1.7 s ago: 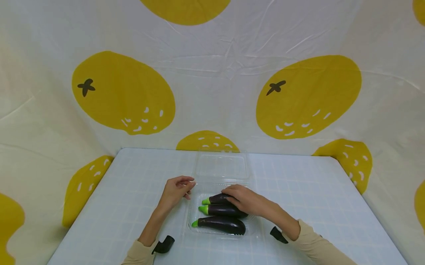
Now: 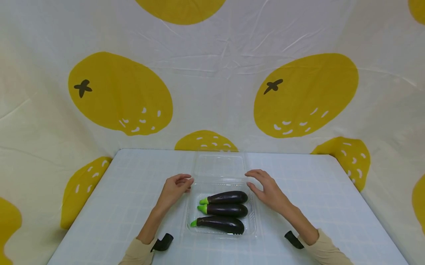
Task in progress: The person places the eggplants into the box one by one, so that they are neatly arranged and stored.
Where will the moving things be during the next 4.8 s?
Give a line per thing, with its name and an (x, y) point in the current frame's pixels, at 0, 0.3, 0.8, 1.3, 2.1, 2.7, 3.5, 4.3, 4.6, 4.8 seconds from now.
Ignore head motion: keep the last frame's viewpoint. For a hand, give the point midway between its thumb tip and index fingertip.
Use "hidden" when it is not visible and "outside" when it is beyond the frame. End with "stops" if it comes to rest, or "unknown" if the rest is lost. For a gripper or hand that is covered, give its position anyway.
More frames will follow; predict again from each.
clear plastic clamshell box with hinged lid: (221, 192) (221, 192) (221, 192) (222, 191) (221, 187) (222, 191) (222, 204) (221, 209) stops
left hand: (191, 181) (192, 177) (192, 175) (193, 175) (191, 175) (190, 177) (184, 178) (185, 191) (185, 202) (183, 215)
right hand: (246, 182) (249, 176) (249, 174) (250, 174) (252, 174) (253, 179) (255, 186) (256, 196) (257, 204) (258, 212)

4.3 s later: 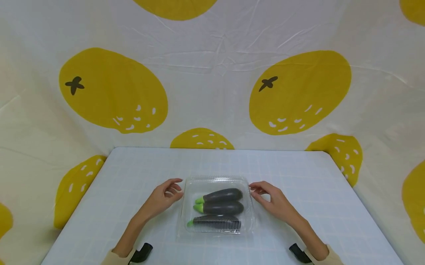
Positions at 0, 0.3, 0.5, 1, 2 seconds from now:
left hand: (181, 189) (181, 200) (180, 213) (177, 235) (179, 239)
right hand: (251, 193) (252, 201) (253, 209) (259, 234) (259, 239)

